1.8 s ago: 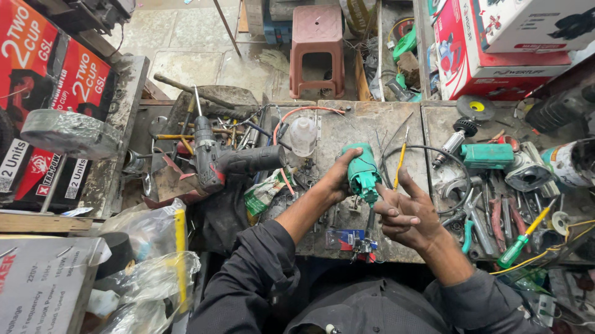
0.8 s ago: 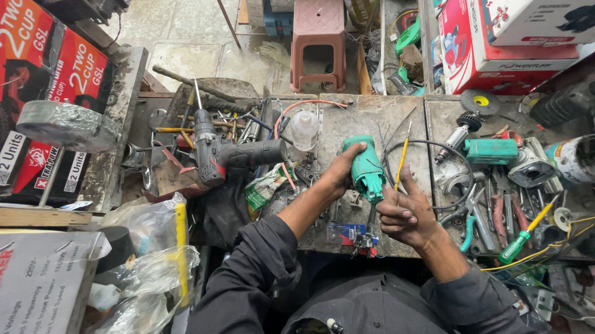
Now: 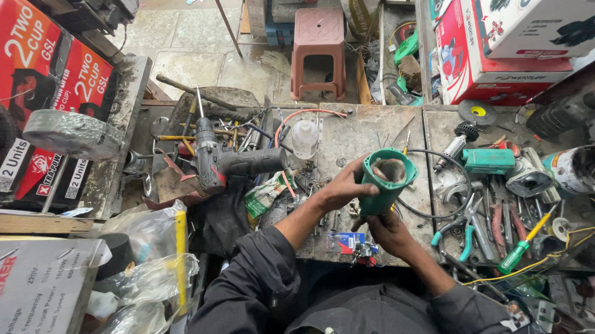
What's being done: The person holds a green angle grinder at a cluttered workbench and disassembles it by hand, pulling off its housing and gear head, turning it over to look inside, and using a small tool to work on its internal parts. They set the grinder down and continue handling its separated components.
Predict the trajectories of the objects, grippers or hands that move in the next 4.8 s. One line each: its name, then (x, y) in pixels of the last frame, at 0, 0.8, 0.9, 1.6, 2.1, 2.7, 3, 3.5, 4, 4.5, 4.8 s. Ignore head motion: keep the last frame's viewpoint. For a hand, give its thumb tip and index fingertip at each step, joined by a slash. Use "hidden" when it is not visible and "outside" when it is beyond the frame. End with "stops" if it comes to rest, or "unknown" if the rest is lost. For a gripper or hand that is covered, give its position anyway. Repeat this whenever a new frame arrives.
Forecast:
green angle grinder motor housing: (385, 182) (383, 213) (385, 213) (391, 207) (388, 205) (393, 206) (395, 206) (387, 192) (382, 183) stops
left hand: (378, 193)/(389, 159) (385, 228)/(402, 191) (387, 229)/(403, 191) (392, 223)/(405, 187) (391, 223)/(402, 185) (393, 228)/(405, 187) (392, 232)/(406, 190) (395, 220)/(400, 181) (392, 210)/(395, 174) stops
right hand: (369, 216)/(362, 221) (373, 232)/(369, 223) (374, 233)/(369, 227) (379, 231)/(374, 228) (373, 231)/(371, 227) (385, 228)/(392, 223) (381, 222)/(397, 222) (390, 222)/(396, 221) (381, 217)/(388, 217) (381, 216)/(389, 213) (379, 216)/(389, 221)

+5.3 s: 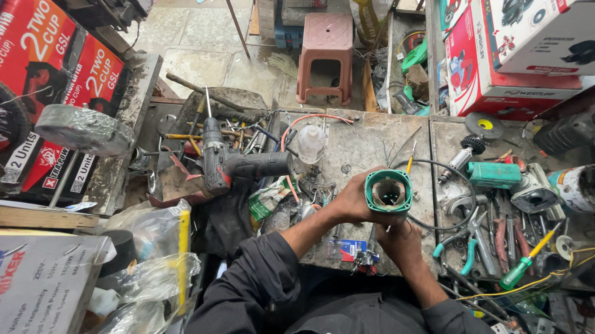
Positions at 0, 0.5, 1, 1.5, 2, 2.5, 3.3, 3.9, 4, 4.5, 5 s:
green angle grinder motor housing: (388, 194) (388, 187) (385, 183) (396, 223) (392, 222) (392, 217) (391, 214) (397, 224) (397, 223) (397, 221) (392, 214)
left hand: (397, 221)/(400, 186) (398, 214)/(399, 181) (396, 211)/(397, 177) (394, 238)/(408, 204) (393, 238)/(409, 202) (394, 235)/(407, 197) (395, 233)/(408, 195) (397, 241)/(412, 201) (396, 241)/(411, 200) (396, 241)/(410, 200) (395, 237)/(405, 191)
right hand: (381, 221)/(388, 227) (371, 226)/(376, 225) (371, 221)/(378, 221) (373, 235)/(379, 218) (373, 236)/(373, 223) (369, 234)/(371, 223) (374, 224)/(378, 208) (375, 231)/(374, 218) (376, 233)/(374, 219) (376, 225)/(388, 210) (377, 224)/(390, 210)

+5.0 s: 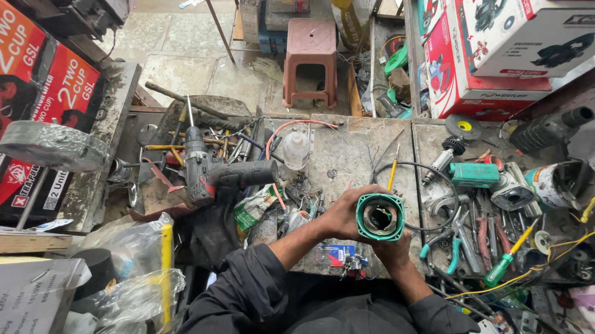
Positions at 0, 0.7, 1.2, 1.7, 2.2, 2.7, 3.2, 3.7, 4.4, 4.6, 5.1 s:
green angle grinder motor housing: (379, 217) (363, 191) (365, 193) (361, 192) (348, 176) (347, 176) (343, 175) (340, 171) stops
small blue-handled tool: hidden hidden hidden hidden (375, 213) (374, 211) (376, 208) (376, 202) (365, 195) (367, 195) (374, 199)
left hand: (382, 241)/(390, 194) (369, 182)/(355, 153) (370, 180)/(350, 168) (363, 177)/(346, 172) (348, 163)/(330, 160) (346, 163)/(327, 161) (339, 162)/(325, 162) (338, 159)/(317, 159) (339, 158)/(312, 157) (339, 159)/(312, 155) (343, 161)/(320, 158)
right hand: (365, 226)/(377, 212) (354, 234)/(355, 226) (389, 220)/(395, 232) (395, 207)/(399, 228) (398, 206)/(395, 199) (376, 207)/(377, 202) (372, 208)/(380, 204) (370, 203)/(373, 200) (361, 195)/(368, 193) (362, 194)/(368, 193) (367, 198)/(374, 195)

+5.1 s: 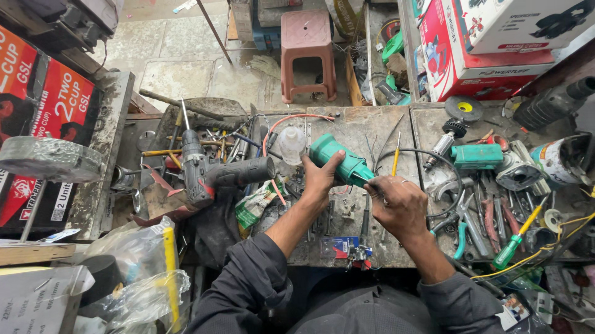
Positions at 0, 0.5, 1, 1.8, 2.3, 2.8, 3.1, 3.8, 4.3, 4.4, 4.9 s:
small blue-handled tool: (374, 188) (374, 189) (391, 197) (374, 212) stops
long thin bent metal rod: (379, 153) (379, 153) (379, 153) (379, 153) (379, 153) (444, 186) (451, 212) (470, 234) (442, 257) (458, 241) (470, 198)
right hand: (368, 188)/(374, 184) (371, 190)/(373, 186) (407, 197)/(413, 193) (389, 198)/(392, 193) (391, 189)/(397, 186) (431, 185)/(444, 183) (386, 187)/(402, 188) (369, 196)/(362, 187) (368, 197)/(365, 189) (372, 192)/(371, 189) (386, 183)/(391, 184)

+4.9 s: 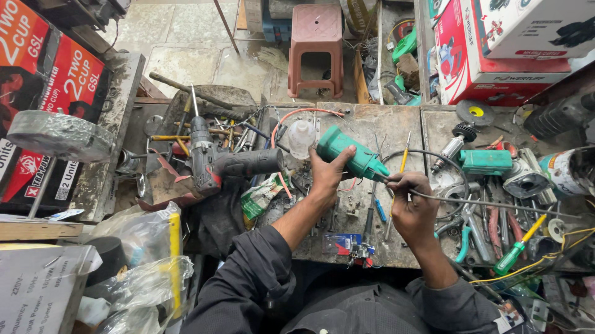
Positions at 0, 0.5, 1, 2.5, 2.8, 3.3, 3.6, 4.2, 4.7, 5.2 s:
green angle grinder motor housing: (351, 154) (352, 153) (353, 153) (359, 171) (358, 170) (361, 173) (361, 174) (363, 174) (354, 160) (356, 154)
long thin bent metal rod: (479, 202) (475, 218) (462, 256) (482, 165) (479, 166) (481, 163) (453, 137) (421, 126) (428, 142) (406, 164)
left hand: (353, 149)/(330, 143) (354, 148)/(329, 142) (356, 150)/(326, 143) (360, 158)/(337, 153) (361, 158)/(338, 153) (367, 164)/(342, 155) (367, 164)/(343, 155) (367, 165)/(338, 151) (361, 156)/(327, 136) (365, 159)/(334, 137)
right hand: (393, 183)/(399, 184) (381, 190)/(381, 187) (378, 203)/(373, 194) (408, 164)/(399, 165) (427, 162)/(402, 166) (436, 154)/(412, 173) (430, 144)/(410, 170) (407, 133)/(400, 160) (421, 154)/(406, 169) (393, 188)/(389, 186)

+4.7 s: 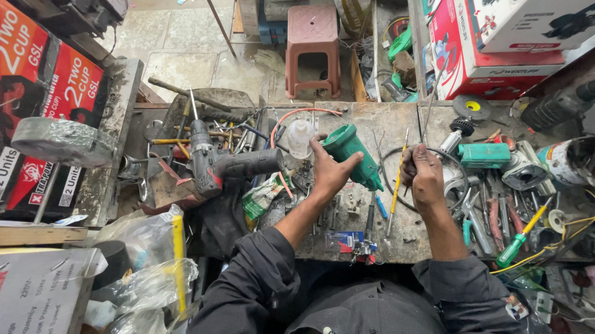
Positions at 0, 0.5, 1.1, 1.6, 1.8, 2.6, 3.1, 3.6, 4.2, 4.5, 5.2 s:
green angle grinder motor housing: (353, 158) (355, 152) (353, 152) (352, 147) (353, 148) (359, 158) (384, 176) (387, 177) stops
small blue-handled tool: (380, 206) (380, 206) (380, 197) (390, 180) (385, 176) (380, 177) hidden hidden hidden hidden hidden
long thin bent metal rod: (424, 135) (405, 158) (400, 144) stops
left hand: (360, 153)/(325, 135) (364, 156)/(333, 135) (342, 145)/(337, 143) (342, 145)/(329, 140) (346, 148)/(326, 140) (374, 171)/(343, 140) (383, 194)/(379, 171) (385, 196)/(381, 172) (387, 196)/(379, 172) (388, 191)/(381, 170) (394, 194)/(375, 165)
right hand: (420, 149)/(406, 165) (393, 184)/(390, 183) (378, 205)/(380, 196) (386, 191)/(378, 186) (379, 185)/(369, 182) (378, 184)/(372, 185) (369, 192)/(368, 180) (362, 197)/(369, 181) (377, 189)/(374, 179) (395, 177)/(385, 165) (389, 187)/(389, 176)

